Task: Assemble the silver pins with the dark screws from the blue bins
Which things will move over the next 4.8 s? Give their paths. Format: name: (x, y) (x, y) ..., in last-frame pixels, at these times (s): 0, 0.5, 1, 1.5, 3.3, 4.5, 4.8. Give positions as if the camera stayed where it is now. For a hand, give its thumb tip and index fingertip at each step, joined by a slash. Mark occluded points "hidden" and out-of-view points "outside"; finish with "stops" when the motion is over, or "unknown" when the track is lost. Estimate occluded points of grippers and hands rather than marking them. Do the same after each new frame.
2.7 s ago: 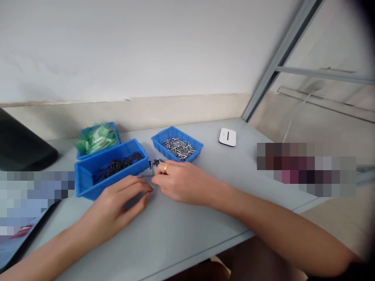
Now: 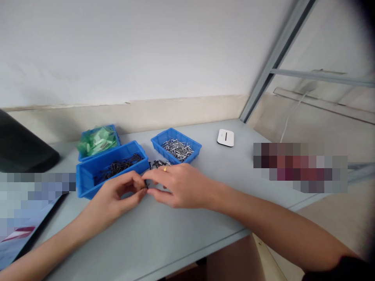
dark screw: (141, 202) (141, 202) (141, 202) (141, 202) (141, 202) (149, 192) (150, 190)
left hand: (146, 188)/(141, 195) (149, 188)/(148, 191) (146, 186)/(148, 185) (147, 188)/(147, 194) (113, 164)/(114, 159) (147, 195)/(149, 198) (148, 192)/(151, 193)
right hand: (149, 192)/(145, 182) (157, 182)/(159, 185) (150, 189)/(158, 189) (156, 184)/(141, 182) (150, 195)/(142, 185) (150, 194)/(157, 191) (154, 191)/(159, 190)

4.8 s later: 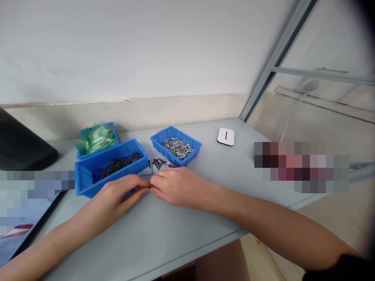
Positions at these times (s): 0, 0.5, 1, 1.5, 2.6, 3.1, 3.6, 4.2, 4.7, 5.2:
silver pin: (143, 176) (143, 176) (143, 176) (143, 176) (143, 176) (143, 176) (143, 176) (143, 176) (143, 176) (149, 180)
dark screw: (149, 188) (149, 183) (146, 186) (145, 197) (138, 187) (146, 205) hidden hidden hidden hidden
left hand: (146, 190)/(150, 191) (148, 185)/(147, 191) (143, 183)/(142, 187) (145, 193)/(146, 199) (144, 194)/(143, 199) unknown
right hand: (152, 190)/(158, 189) (155, 182)/(160, 184) (149, 190)/(156, 190) (148, 200)/(139, 187) (146, 195)/(148, 191) (155, 199)/(150, 202) (162, 182)/(154, 189) (155, 191)/(160, 195) (151, 198)/(153, 191) (162, 185)/(157, 188)

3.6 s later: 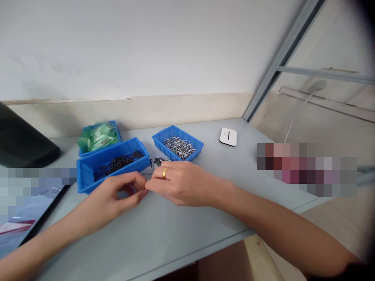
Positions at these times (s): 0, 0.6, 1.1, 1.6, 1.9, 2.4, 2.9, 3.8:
silver pin: (145, 174) (145, 174) (145, 174) (150, 179) (149, 181) (146, 183) (146, 180) (143, 178)
left hand: (146, 191)/(146, 196) (113, 160)/(114, 158) unknown
right hand: (164, 181)/(156, 189) (157, 190)/(161, 195) (152, 197)/(154, 190) (163, 184)/(158, 187) (161, 183)/(156, 185) (164, 178)/(151, 178) (149, 186)/(154, 185) (154, 182)/(158, 184)

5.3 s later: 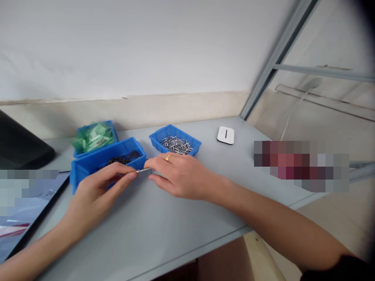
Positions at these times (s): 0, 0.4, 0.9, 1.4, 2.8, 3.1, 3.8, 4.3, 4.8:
left hand: (137, 176)/(135, 180) (136, 175)/(139, 169) (148, 194)/(154, 188) (148, 196)/(154, 188) (148, 197)/(154, 195) (148, 196)/(153, 195) (144, 187)/(146, 191) (142, 183)/(146, 182) (142, 185)/(144, 187)
right hand: (151, 176)/(148, 170) (150, 181)/(151, 180) (175, 145)/(178, 148) (173, 148)/(175, 147) (173, 179)/(167, 179) (172, 179)/(167, 181) (151, 184)/(145, 187) (151, 179)/(153, 179) (148, 186)/(152, 185)

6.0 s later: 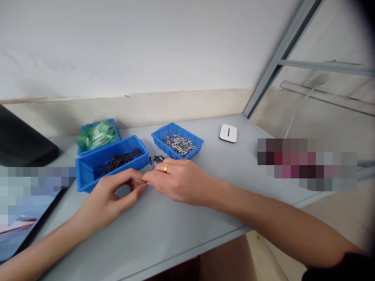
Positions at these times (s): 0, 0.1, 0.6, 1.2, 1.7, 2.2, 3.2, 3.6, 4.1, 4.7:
silver pin: (141, 182) (144, 181) (138, 179) (139, 181) (147, 181) (139, 180) (147, 171) (148, 174) (148, 174) hidden
left hand: (144, 185)/(145, 190) (143, 184)/(144, 188) (142, 182)/(142, 182) (141, 183)/(143, 185) (145, 184)/(145, 189) (141, 184)/(143, 186) (141, 178)/(142, 180) (141, 177)/(143, 180) (141, 179)/(143, 179) (147, 186)/(151, 186)
right hand: (155, 180)/(148, 181) (156, 179)/(154, 182) (153, 180)/(161, 183) (151, 183)/(145, 179) (157, 178)/(159, 181) (154, 183)/(151, 183) (159, 170)/(157, 171) (156, 181)/(160, 180) (157, 179)/(160, 180) (163, 162)/(167, 162)

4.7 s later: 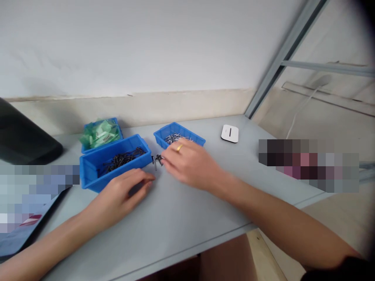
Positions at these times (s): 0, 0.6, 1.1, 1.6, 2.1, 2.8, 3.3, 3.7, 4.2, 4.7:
silver pin: hidden hidden hidden hidden (142, 177) (145, 176) (144, 175) (139, 175) (143, 177) (150, 175)
left hand: (149, 184)/(153, 184) (150, 185)/(155, 183) (151, 186)/(154, 185) (150, 183)/(152, 185) (148, 180)/(151, 178) (147, 179)/(147, 185) (147, 178)/(150, 179) (145, 177)/(144, 180) (148, 179)/(148, 180) (149, 178)/(148, 183)
right hand: (165, 160)/(169, 161) (179, 174)/(171, 174) (172, 174)/(167, 177) (154, 180)/(150, 180) (156, 178)/(160, 178) (154, 178)/(143, 171) (159, 177)/(163, 180) (154, 179)/(158, 180) (157, 178)/(159, 180) (158, 174)/(156, 175)

